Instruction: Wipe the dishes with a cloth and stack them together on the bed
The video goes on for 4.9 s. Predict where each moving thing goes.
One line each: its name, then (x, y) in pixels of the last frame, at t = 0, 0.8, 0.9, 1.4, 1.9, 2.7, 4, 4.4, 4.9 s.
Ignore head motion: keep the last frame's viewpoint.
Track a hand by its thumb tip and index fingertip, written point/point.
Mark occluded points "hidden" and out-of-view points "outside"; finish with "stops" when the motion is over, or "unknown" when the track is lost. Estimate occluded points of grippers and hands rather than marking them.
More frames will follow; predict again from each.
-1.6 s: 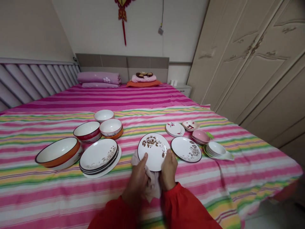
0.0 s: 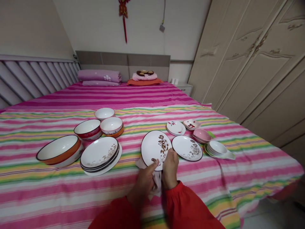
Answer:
pale pink cloth: (152, 180) (155, 180) (155, 180) (152, 183) (156, 177) (162, 169) (149, 178) stops
white plate with dark brown flowers: (156, 150) (156, 150) (156, 150) (154, 153) (166, 147) (167, 146) (154, 148) (156, 153) (156, 153)
left hand: (159, 158)/(156, 149) (157, 156)/(157, 149) (158, 157)/(158, 149) (150, 154)/(150, 146) unknown
right hand: (171, 147)/(167, 153) (174, 146)/(168, 152) (174, 147)/(167, 151) (169, 142)/(167, 149) (181, 141)/(178, 149) (185, 140)/(180, 150) (169, 141)/(163, 142) (173, 141)/(166, 146) (170, 140)/(167, 148)

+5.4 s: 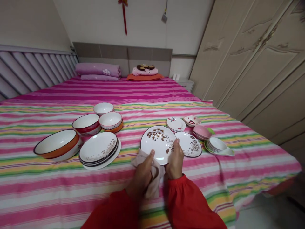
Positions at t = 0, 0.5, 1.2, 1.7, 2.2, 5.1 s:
pale pink cloth: (152, 173) (147, 173) (147, 173) (138, 173) (140, 163) hidden
white plate with dark brown flowers: (159, 145) (155, 148) (155, 148) (140, 145) (170, 138) (187, 143)
white plate with light floral spray: (98, 146) (98, 146) (98, 146) (98, 146) (98, 146) (145, 138)
left hand: (154, 149)/(156, 147) (149, 146)/(150, 144) (149, 147)/(151, 146) (125, 141)/(140, 138) (136, 140)/(146, 142) unknown
right hand: (177, 138)/(168, 138) (172, 136)/(166, 142) (174, 138)/(169, 146) (153, 144)/(155, 154) (171, 141)/(168, 147) (158, 140)/(159, 146)

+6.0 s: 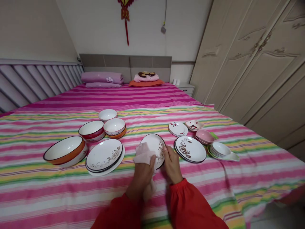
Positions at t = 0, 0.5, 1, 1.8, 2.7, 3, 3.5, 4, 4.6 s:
pale pink cloth: (144, 156) (157, 163) (149, 154) (143, 175) (147, 175) (152, 173) (147, 173) (149, 177) (154, 175)
white plate with light floral spray: (153, 151) (157, 150) (150, 152) (149, 148) (158, 152) (160, 150) (159, 155) (156, 148) (160, 151)
left hand: (155, 156)/(153, 148) (168, 172)/(167, 155) (158, 156)/(156, 149) (140, 144)/(145, 143) (147, 148)/(149, 146) (153, 150)/(153, 148) (149, 148)/(149, 146) (151, 149)/(152, 146) (156, 153)/(154, 149)
right hand: (164, 147)/(162, 153) (169, 145)/(166, 151) (161, 149)/(159, 154) (162, 146)/(164, 153) (167, 141)/(164, 146) (174, 144)/(169, 143) (168, 141)/(166, 144) (168, 142)/(164, 142) (175, 144)/(169, 144)

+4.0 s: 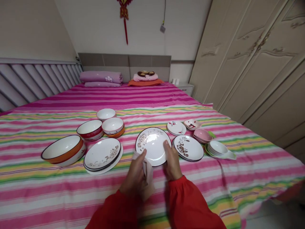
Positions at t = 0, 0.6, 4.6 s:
pale pink cloth: (147, 175) (151, 173) (153, 179)
white plate with light floral spray: (153, 146) (157, 149) (156, 153)
left hand: (149, 148)/(150, 145) (154, 152)/(152, 148) (149, 153)/(156, 148)
right hand: (166, 141)/(162, 141) (173, 143)/(167, 143) (163, 143)/(163, 153)

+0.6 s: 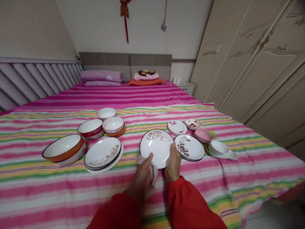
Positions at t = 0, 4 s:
pale pink cloth: (151, 172) (153, 178)
right hand: (172, 142)/(167, 142) (163, 143)/(163, 152)

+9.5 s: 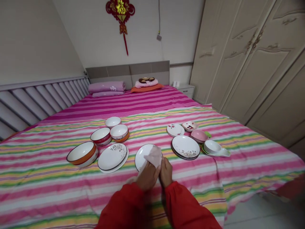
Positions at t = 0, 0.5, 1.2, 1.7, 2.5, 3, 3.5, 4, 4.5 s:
pale pink cloth: (153, 157) (138, 159) (146, 150) (130, 167) (139, 173) (142, 184) (154, 187) (140, 182) (146, 192)
white plate with light floral spray: (148, 158) (149, 160) (149, 160) (149, 159) (152, 163) (151, 160) (155, 158) (151, 162) (151, 161)
left hand: (162, 169)/(165, 162) (148, 167)/(148, 162) (151, 157)/(151, 153) (124, 163)/(132, 158) (142, 157)/(141, 152) (147, 160)/(147, 156) (154, 163)/(153, 157) (144, 157)/(144, 154) (150, 165)/(150, 159)
right hand: (163, 157)/(160, 164) (162, 156)/(160, 164) (161, 156)/(159, 164) (159, 156)/(161, 164) (163, 155)/(159, 156) (163, 155)/(159, 157) (167, 153)/(162, 155) (164, 155)/(159, 157) (164, 154)/(159, 158)

